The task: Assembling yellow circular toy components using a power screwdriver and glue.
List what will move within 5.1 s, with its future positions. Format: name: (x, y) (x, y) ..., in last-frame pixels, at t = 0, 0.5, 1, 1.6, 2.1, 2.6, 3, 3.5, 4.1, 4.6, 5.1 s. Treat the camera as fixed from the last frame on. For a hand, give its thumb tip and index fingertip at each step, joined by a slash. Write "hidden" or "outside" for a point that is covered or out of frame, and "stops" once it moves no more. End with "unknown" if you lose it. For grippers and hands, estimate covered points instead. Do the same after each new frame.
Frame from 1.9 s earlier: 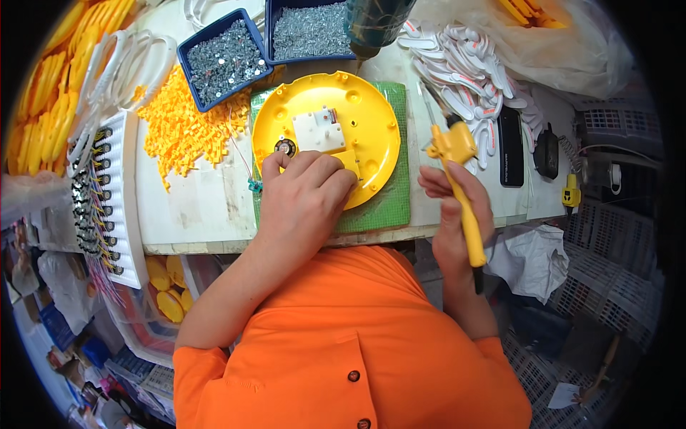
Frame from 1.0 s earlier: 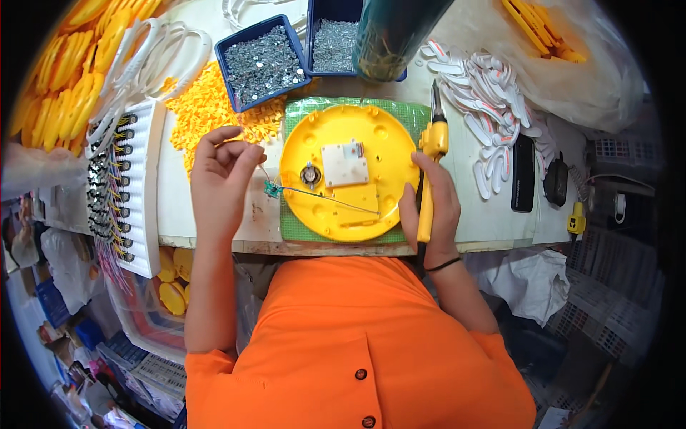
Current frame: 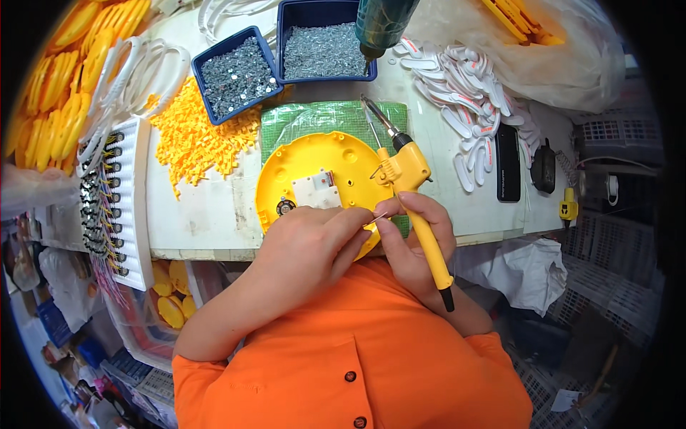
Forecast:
yellow soldering iron: (411, 191) (397, 189) (420, 202) (412, 202) (426, 193) (414, 198) (408, 201) (409, 201) (422, 198) (584, 241) (580, 213)
left hand: (359, 237)/(364, 222) (346, 223)/(340, 217) (316, 192)/(310, 188) (319, 190)/(312, 187) (319, 190)/(310, 189) (317, 194)/(312, 188) (307, 181)/(305, 174) (318, 183)/(313, 180) (317, 182)/(312, 181) (296, 183)/(294, 183) (297, 181)/(294, 180)
right hand: (380, 225)/(400, 193) (394, 230)/(402, 190) (443, 214)/(433, 190) (436, 216)/(424, 194) (452, 207)/(439, 186) (439, 212)/(427, 189) (431, 214)/(420, 192) (431, 216)/(420, 194) (447, 217)/(438, 191) (584, 253)/(586, 241) (572, 214)/(568, 208)

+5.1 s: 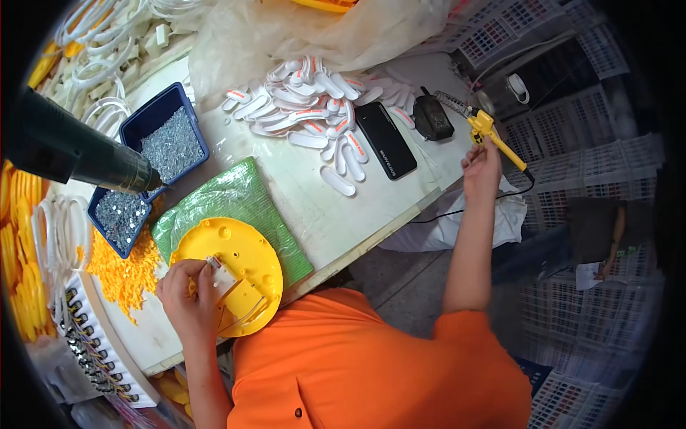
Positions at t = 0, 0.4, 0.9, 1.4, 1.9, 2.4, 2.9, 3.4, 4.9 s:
small green circuit board with wires: hidden hidden hidden (209, 340) (208, 338) (191, 312) (198, 313) (198, 310) hidden
small yellow switch cap: hidden hidden hidden hidden hidden (165, 294) (199, 311) (190, 300) hidden
left hand: (205, 271)/(202, 272) (182, 276)/(175, 270) (157, 303)/(150, 301) (164, 259)/(160, 256) (158, 257)/(157, 255) (167, 302)/(161, 289) (196, 315)/(193, 309) (202, 318)/(187, 309) (202, 315)/(202, 297)
right hand: (485, 137)/(478, 135) (287, 225)/(277, 220) (219, 333)/(205, 332) (221, 335)/(204, 334) (222, 335)/(203, 334) (206, 314)/(189, 310) (207, 313)/(189, 310) (210, 314)/(190, 303) (242, 278)/(219, 256)

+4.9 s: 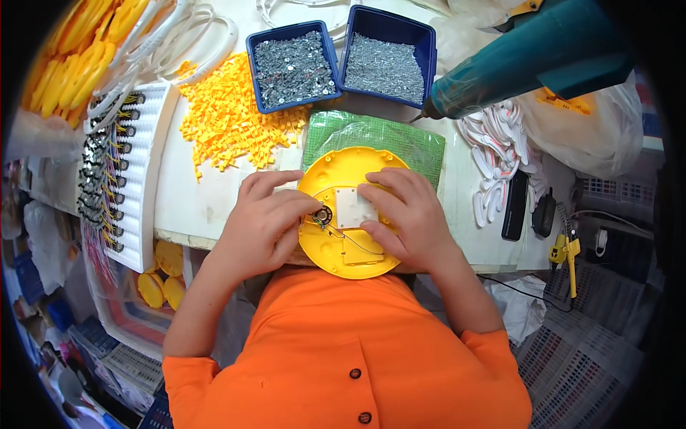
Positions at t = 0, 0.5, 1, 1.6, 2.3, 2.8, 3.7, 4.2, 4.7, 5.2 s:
yellow round toy base with battery compartment: (354, 213) (353, 213) (365, 213) (359, 211) (356, 208) (361, 213) (361, 213) (349, 226) (324, 252) (324, 252)
white curved plastic strip: hidden hidden (471, 112) (423, 123) (354, 144) (357, 147) (357, 147) hidden hidden hidden
yellow round cover with center hole: hidden hidden hidden hidden hidden hidden (563, 137) (287, 203) (215, 209) (206, 220)
left hand: (296, 225)/(316, 210) (289, 222)/(312, 204) (290, 218)/(315, 197) (289, 218)/(300, 194) (293, 215)/(303, 189) (279, 218)/(293, 194) (281, 210)/(291, 186) (137, 245)/(237, 172) (155, 239)/(175, 199) (151, 246)/(167, 206)
right hand: (370, 223)/(367, 189) (372, 233)/(368, 207) (459, 109)/(460, 103) (464, 105)/(466, 100) (378, 152)/(376, 142) (515, 81)/(515, 75) (583, 184)/(589, 180) (367, 298)/(344, 298) (255, 24)/(265, 11) outside

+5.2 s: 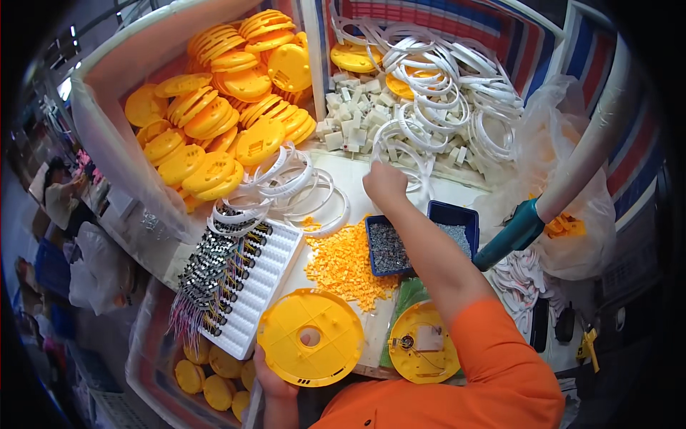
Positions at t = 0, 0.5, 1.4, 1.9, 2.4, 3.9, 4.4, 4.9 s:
yellow round toy base with battery compartment: (427, 342) (427, 342) (427, 342) (427, 342) (427, 342) hidden (398, 339) (416, 320)
yellow round cover with center hole: (310, 337) (305, 319) (377, 334) (386, 335) (369, 297) (434, 328) (439, 336) (430, 339)
white plastic ring: (401, 159) (315, 321) (383, 339) (389, 337) (370, 297) (435, 327) hidden hidden
left hand: (256, 341)/(277, 318) (234, 311)/(277, 289) (293, 326)/(333, 302) (351, 344)/(344, 300) (320, 305)/(322, 283) (376, 303)/(382, 290) (389, 338)/(388, 321) (388, 335)/(394, 321)
right hand: (369, 177)/(375, 176) (380, 318)/(362, 314) (415, 297)/(412, 285) (424, 303)/(420, 295) (410, 347)/(403, 321) (450, 326)/(427, 307) (444, 348)/(450, 328) (437, 352)/(437, 333)

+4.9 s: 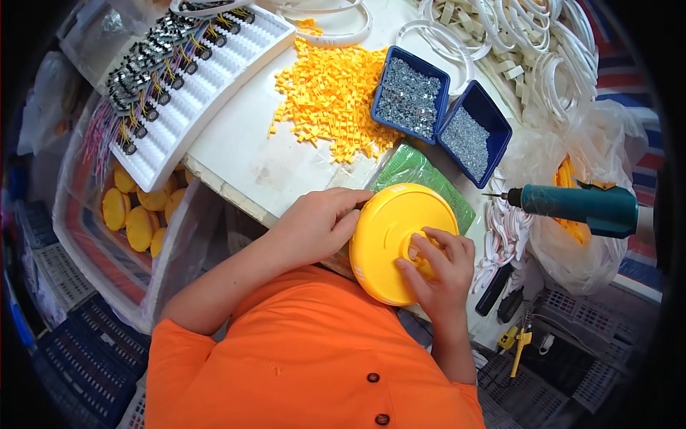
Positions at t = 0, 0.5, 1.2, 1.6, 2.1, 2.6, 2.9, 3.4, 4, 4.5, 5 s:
yellow round toy base with battery compartment: (398, 209) (424, 197) (423, 229) (409, 227) (418, 229) stops
left hand: (357, 213)/(370, 196) (391, 236)/(383, 200) (372, 233)/(407, 231) (353, 248)/(382, 242) (447, 139)/(457, 131) (454, 135)/(457, 128) (459, 135)/(457, 128) (398, 218)/(402, 210) (402, 207)/(414, 200) (453, 137)/(454, 129) (430, 161)/(424, 157)
right hand: (404, 262)/(416, 240) (405, 267)/(419, 249) (430, 286)/(443, 265) (455, 220)/(463, 208) (480, 157)/(478, 154) (448, 241)/(451, 237) (439, 238)/(444, 236) (472, 167)/(477, 163) (472, 151)/(475, 152) (468, 198)/(468, 193) (459, 210)/(458, 205)

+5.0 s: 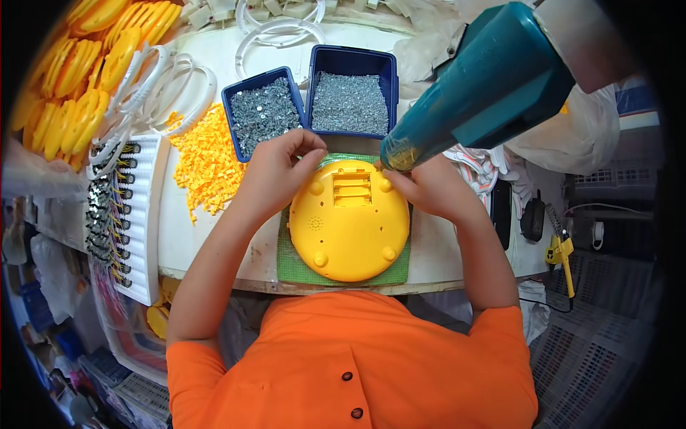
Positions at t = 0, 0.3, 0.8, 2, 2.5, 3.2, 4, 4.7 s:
left hand: (322, 153)/(318, 152) (317, 168)/(313, 166) (300, 180)/(312, 170) (291, 159)/(298, 151) (283, 214)/(284, 210) (310, 141)/(317, 124) (317, 154)/(312, 148) (325, 279)/(320, 272)
right hand: (389, 174)/(390, 167) (387, 152)/(388, 150) (354, 106)/(359, 104) (410, 228)/(409, 211) (420, 188)/(416, 169) (365, 104)/(369, 103) (397, 265)/(397, 261) (421, 227)/(432, 216)

